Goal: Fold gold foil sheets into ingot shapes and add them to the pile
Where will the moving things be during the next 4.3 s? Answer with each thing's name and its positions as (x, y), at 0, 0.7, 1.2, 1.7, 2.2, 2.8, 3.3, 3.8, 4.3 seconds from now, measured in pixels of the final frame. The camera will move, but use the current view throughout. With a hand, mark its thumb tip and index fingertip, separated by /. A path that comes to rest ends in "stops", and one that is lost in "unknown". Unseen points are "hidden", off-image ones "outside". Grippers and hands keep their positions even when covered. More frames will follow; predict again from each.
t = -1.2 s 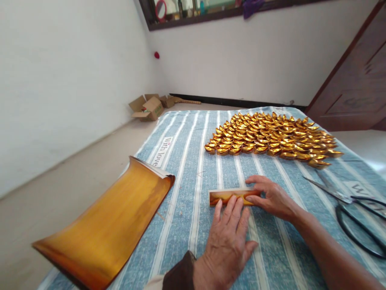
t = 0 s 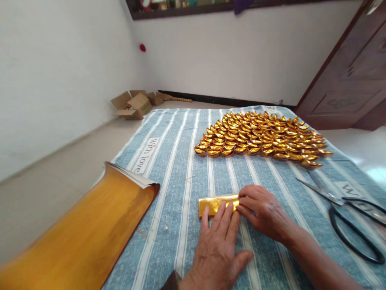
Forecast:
left hand: (248, 249)/(240, 214) (247, 245)/(239, 212) (247, 244)/(239, 211) (247, 246)/(239, 212) (242, 246)/(238, 212) (240, 243)/(237, 212) (241, 245)/(239, 209) (218, 238)/(223, 217) (204, 235)/(209, 217)
right hand: (238, 204)/(240, 210) (239, 203)/(240, 210) (238, 203)/(240, 210) (237, 204)/(240, 210) (237, 204)/(237, 202) (252, 204)/(245, 196) (232, 203)/(231, 207) stops

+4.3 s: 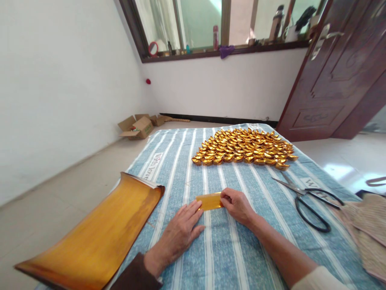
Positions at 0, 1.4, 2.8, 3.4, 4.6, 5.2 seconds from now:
small folded gold foil sheet: (210, 201) (213, 204) (220, 196) stops
left hand: (200, 225)/(204, 211) (200, 226)/(206, 224) (210, 216)/(210, 211) (210, 211)/(211, 217) (210, 211)/(211, 218) (208, 209)/(211, 213)
right hand: (223, 199)/(221, 202) (216, 213)/(219, 210) (214, 210)/(222, 205) (219, 206)/(221, 211) (220, 209)/(223, 216) (222, 208)/(225, 216)

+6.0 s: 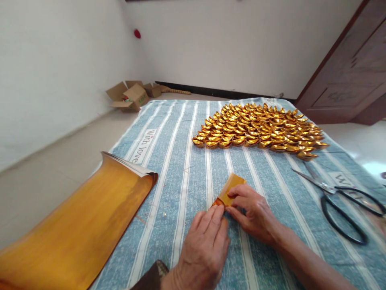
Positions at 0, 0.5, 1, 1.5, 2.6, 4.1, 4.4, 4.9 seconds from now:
left hand: (226, 234)/(229, 219) (235, 244)/(229, 221) (236, 245)/(230, 221) (236, 245)/(229, 221) (235, 243)/(230, 220) (231, 238)/(230, 212) (227, 242)/(226, 215) (239, 257)/(233, 225)
right hand: (228, 205)/(231, 215) (228, 204)/(232, 216) (227, 204)/(233, 215) (227, 205)/(232, 216) (227, 204)/(232, 214) (225, 222)/(227, 208) (225, 221)/(229, 208) (230, 222)/(225, 213)

